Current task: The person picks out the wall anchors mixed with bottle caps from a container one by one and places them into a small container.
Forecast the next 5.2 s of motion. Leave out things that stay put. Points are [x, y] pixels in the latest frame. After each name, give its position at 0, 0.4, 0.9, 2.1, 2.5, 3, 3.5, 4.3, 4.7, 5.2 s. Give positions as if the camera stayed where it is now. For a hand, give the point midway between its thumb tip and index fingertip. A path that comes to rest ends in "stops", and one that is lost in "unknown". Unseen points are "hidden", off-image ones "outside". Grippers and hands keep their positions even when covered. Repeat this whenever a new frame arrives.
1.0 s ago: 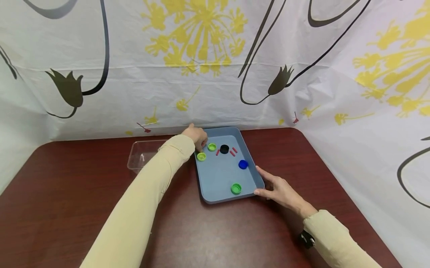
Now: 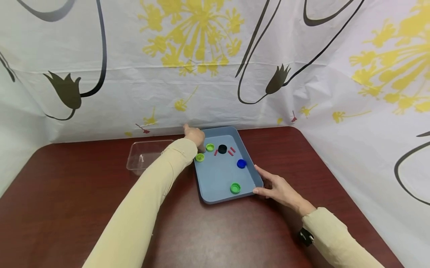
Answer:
left hand: [205, 148] [205, 147] [204, 148] [199, 155] stops

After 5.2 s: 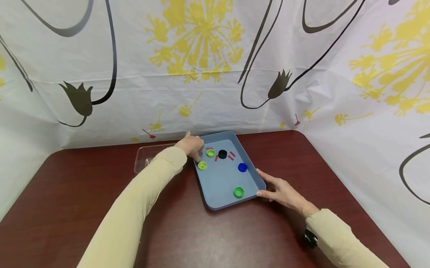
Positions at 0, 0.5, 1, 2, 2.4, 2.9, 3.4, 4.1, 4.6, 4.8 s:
red wall anchor: [201, 154] [212, 151] [210, 143] [166, 160] [166, 162] [166, 164] stops
left hand: [201, 158] [215, 152] [212, 145] [171, 160] [183, 153] [217, 157] [221, 157] [221, 158] [221, 155] [216, 152]

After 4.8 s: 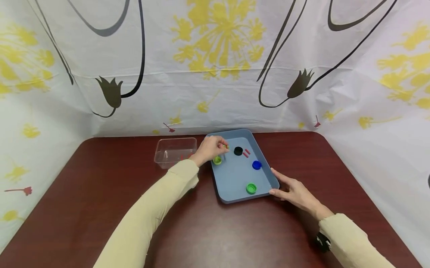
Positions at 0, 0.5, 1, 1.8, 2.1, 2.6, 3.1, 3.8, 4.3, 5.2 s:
red wall anchor: [228, 147] [192, 147] [183, 155] [182, 162] stops
left hand: [231, 148] [198, 147] [188, 152] [243, 154] [250, 156] [253, 153] [252, 156] [250, 155] [250, 155] [254, 150]

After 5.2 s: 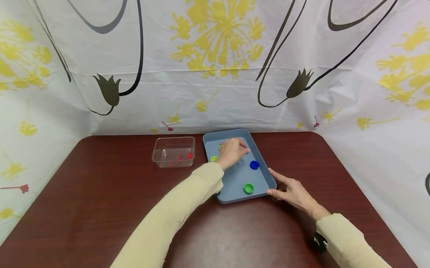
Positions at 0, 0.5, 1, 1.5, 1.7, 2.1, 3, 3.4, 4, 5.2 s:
red wall anchor: [247, 150] [230, 143] [218, 141] [200, 142] [191, 144] [187, 148] [184, 157] stops
left hand: [252, 149] [233, 142] [220, 141] [203, 142] [195, 143] [189, 147] [195, 143] [229, 139] [249, 142] [250, 150]

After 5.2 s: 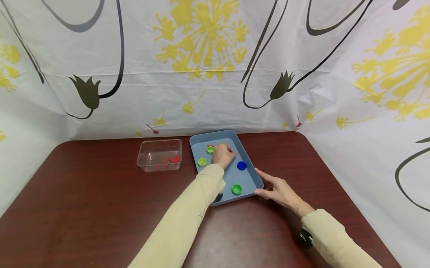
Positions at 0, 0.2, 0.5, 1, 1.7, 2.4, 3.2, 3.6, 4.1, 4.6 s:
red wall anchor: [230, 150] [230, 150] [231, 151] [233, 153] [233, 153] [230, 146] [204, 139] [175, 144] [165, 159] [165, 165]
left hand: [237, 151] [237, 152] [237, 152] [237, 154] [236, 155] [237, 148] [210, 140] [181, 145] [169, 157] [172, 151]

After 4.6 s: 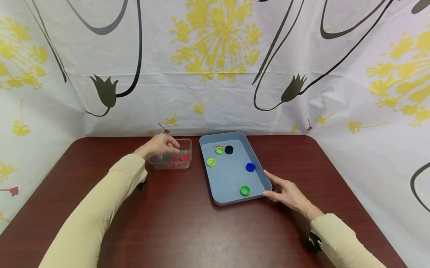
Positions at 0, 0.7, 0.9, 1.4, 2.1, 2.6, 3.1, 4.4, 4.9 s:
left hand: [182, 150] [207, 141] [211, 141] [219, 143] [223, 143] [224, 144] [226, 147] stops

